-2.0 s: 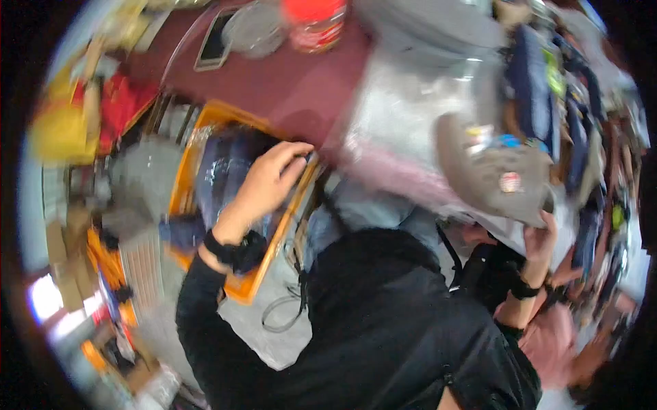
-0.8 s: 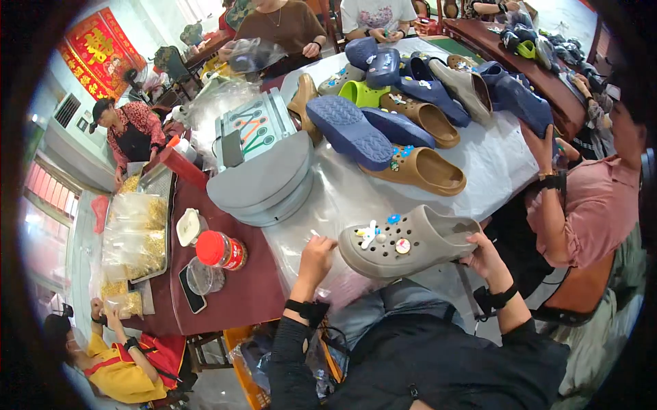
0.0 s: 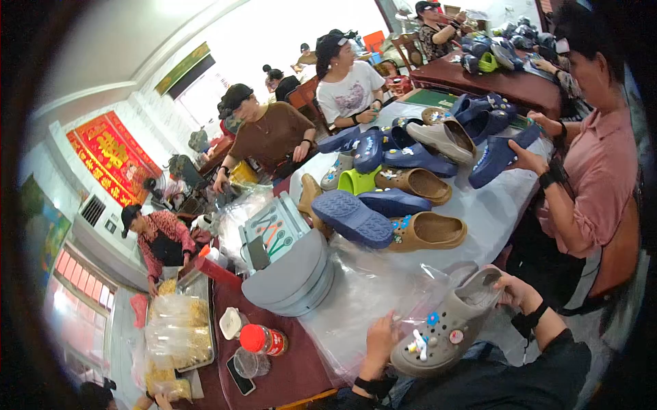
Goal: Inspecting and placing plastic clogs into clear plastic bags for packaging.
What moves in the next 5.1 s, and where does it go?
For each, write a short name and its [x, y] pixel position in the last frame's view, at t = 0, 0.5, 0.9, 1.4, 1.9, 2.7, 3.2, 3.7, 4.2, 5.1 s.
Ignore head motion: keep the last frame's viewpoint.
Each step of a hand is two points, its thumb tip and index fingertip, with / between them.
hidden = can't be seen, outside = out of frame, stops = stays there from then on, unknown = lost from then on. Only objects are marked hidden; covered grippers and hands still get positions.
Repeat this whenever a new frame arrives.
grey clog with charms: [449, 323] [449, 331] [461, 334] [463, 320] [484, 325] [457, 311] [448, 299] [457, 298] [440, 302] [411, 320]
clear plastic bag: [375, 302] [375, 310] [374, 311] [371, 307] [377, 310] [368, 308] [363, 307] [365, 308] [363, 309] [371, 314]
left hand: [403, 326]/[396, 318] [399, 349]/[383, 331] [376, 350]/[375, 337] [397, 343]/[394, 332] [407, 345]/[404, 330] [379, 328]/[382, 320] [389, 331]/[386, 317] [392, 326]/[386, 309] [401, 326]/[391, 306] [406, 326]/[401, 305]
right hand: [496, 286]/[483, 273] [497, 298]/[487, 281] [508, 301]/[499, 281] [515, 296]/[507, 276] [531, 286]/[520, 272] [511, 288]/[502, 271] [496, 293]/[500, 267] [504, 293]/[508, 265] [485, 315]/[495, 288] [450, 330]/[463, 315]

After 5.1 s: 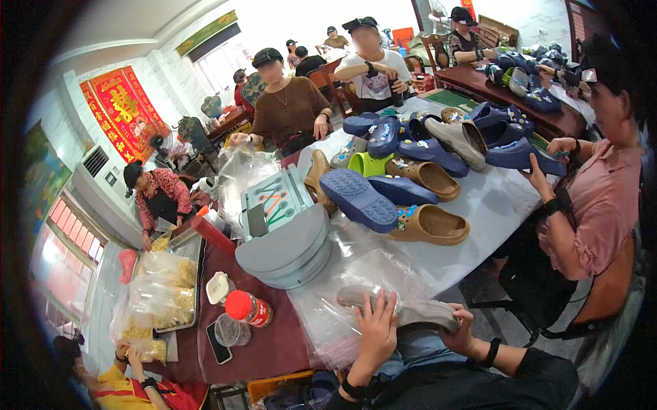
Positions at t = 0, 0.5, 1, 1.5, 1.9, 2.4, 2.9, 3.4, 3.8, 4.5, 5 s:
grey clog with charms: [400, 311] [400, 312] [388, 312] [370, 307] [365, 308] [359, 305] [367, 302] [376, 314] [388, 325] [368, 323] [370, 318]
clear plastic bag: [364, 297] [364, 298] [368, 293] [364, 290] [360, 292] [354, 292] [356, 292] [371, 296] [382, 308] [367, 303] [368, 300]
left hand: [396, 316]/[394, 293] [398, 322]/[399, 300] [395, 325]/[394, 306] [389, 332]/[389, 313] [387, 334]/[391, 315] [384, 334]/[388, 315] [380, 331]/[373, 312] [357, 332]/[347, 318] [373, 343]/[363, 328] [351, 338]/[341, 332] [350, 343]/[343, 331]
right hand: [437, 328]/[453, 314] [438, 332]/[438, 303] [429, 345]/[430, 310] [422, 338]/[409, 322] [425, 343]/[397, 335] [423, 339]/[397, 330] [426, 334]/[427, 314] [421, 345]/[426, 320] [437, 373]/[441, 349] [422, 365]/[418, 362] [429, 362]/[428, 363]

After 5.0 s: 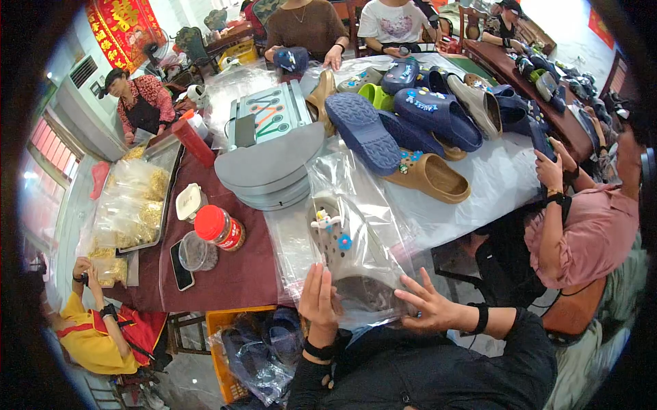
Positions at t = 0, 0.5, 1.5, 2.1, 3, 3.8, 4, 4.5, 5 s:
grey clog with charms: [354, 258] [359, 257] [344, 246] [349, 239] [357, 251] [371, 252] [372, 246] [384, 222] [375, 229]
clear plastic bag: [356, 238] [359, 239] [351, 233] [355, 229] [354, 232] [361, 235] [365, 232] [376, 218] [373, 235]
left hand: [330, 284]/[325, 270] [340, 280]/[329, 265] [338, 286]/[334, 272] [331, 272]/[330, 262] [347, 276]/[342, 282] [376, 279]/[368, 272] [374, 281]/[365, 274] [359, 280]/[354, 288] [397, 290]/[385, 294]
right hand: [405, 320]/[406, 321] [394, 333]/[392, 327] [386, 308]/[380, 303] [385, 303]/[375, 298] [392, 295]/[403, 271] [409, 293]/[413, 272] [406, 289]/[410, 273] [431, 267]/[427, 255] [422, 260]/[430, 237]

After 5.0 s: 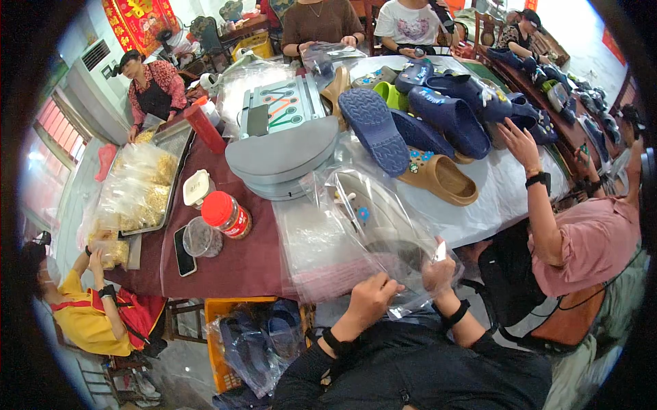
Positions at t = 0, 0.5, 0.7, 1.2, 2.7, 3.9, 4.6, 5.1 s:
grey clog with charms: [382, 225] [342, 245] [335, 248] [324, 237] [350, 226] [320, 235] stops
grey clog with charms: [488, 109] [488, 109] [488, 109] [488, 109] [488, 109] [482, 100] [508, 97] [506, 98]
clear plastic bag: [380, 231] [349, 234] [347, 232] [341, 227] [362, 233] [342, 232] [349, 229] [350, 227]
left hand: [400, 287]/[389, 290] [342, 278]/[324, 256] [324, 279]/[311, 257] [353, 281]/[335, 258] [368, 290]/[360, 270] [357, 282]/[322, 255] [362, 282]/[328, 256] [367, 282]/[333, 255]
right hand: [427, 260]/[436, 237] [368, 303]/[381, 253] [368, 307]/[370, 250] [355, 302]/[355, 256] [368, 261]/[375, 237] [487, 155]/[499, 145] [500, 136]/[513, 129] [498, 166]/[516, 154]

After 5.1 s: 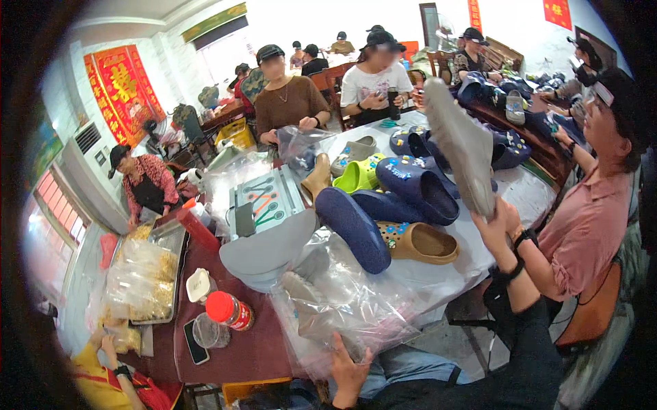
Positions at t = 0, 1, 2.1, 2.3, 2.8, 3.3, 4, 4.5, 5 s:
grey clog with charms: [318, 316] [319, 315] [309, 318] [308, 314] [303, 316] [303, 324] [320, 310] [329, 312] [328, 311]
grey clog with charms: [461, 147] [431, 348] [375, 337] [367, 328] [360, 324] [358, 327] [359, 315] [370, 301] [364, 303]
clear plastic bag: [344, 307] [340, 306] [344, 307] [341, 303] [335, 303] [336, 311] [352, 301] [358, 300] [351, 304]
left hand: [370, 352]/[332, 335] [373, 352]/[339, 334] [359, 356]/[349, 337] [357, 358]/[351, 338] [365, 360]/[360, 343] [378, 340]/[370, 321] [395, 362]/[404, 345] [399, 368]/[407, 349] [377, 365]/[375, 363]
right hand: [472, 212]/[486, 193] [508, 343]/[512, 323] [409, 386]/[411, 369] [395, 384]/[400, 366] [389, 386]/[383, 359] [392, 388]/[380, 362] [385, 381]/[383, 366] [377, 362]/[374, 341] [383, 364]/[386, 329]

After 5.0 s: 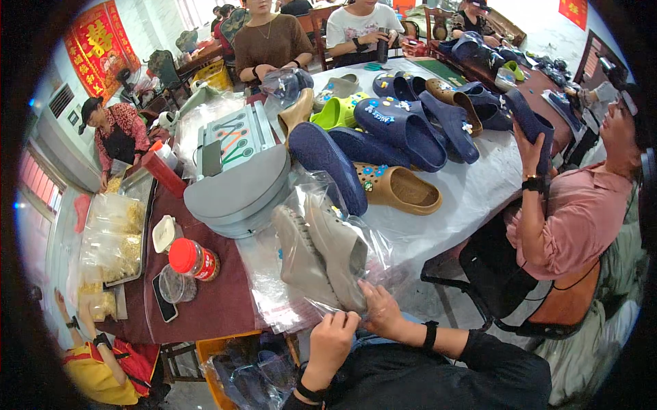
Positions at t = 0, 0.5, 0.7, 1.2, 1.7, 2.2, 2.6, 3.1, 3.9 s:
grey clog with charms: [299, 258] [303, 256] [301, 254] [302, 250] [299, 249] [263, 324] outside outside hidden
grey clog with charms: [338, 251] [339, 248] [335, 246] [342, 239] [326, 226] [273, 311] [201, 409] hidden hidden
clear plastic bag: [323, 251] [323, 249] [321, 246] [321, 243] [309, 245] [275, 319] outside outside hidden
left hand: [350, 322]/[348, 320] [349, 332]/[352, 328] [350, 324]/[342, 319] [337, 325]/[336, 324] [345, 302]/[340, 301] [388, 374]/[381, 369] outside [216, 401]/[208, 397] outside
right hand: [356, 321]/[361, 282] [350, 323]/[362, 278] [344, 319]/[358, 278] [343, 312]/[361, 270] [370, 322]/[386, 303] [381, 309]/[386, 286] [348, 331]/[329, 310] [354, 317]/[337, 300] [371, 321]/[363, 308]

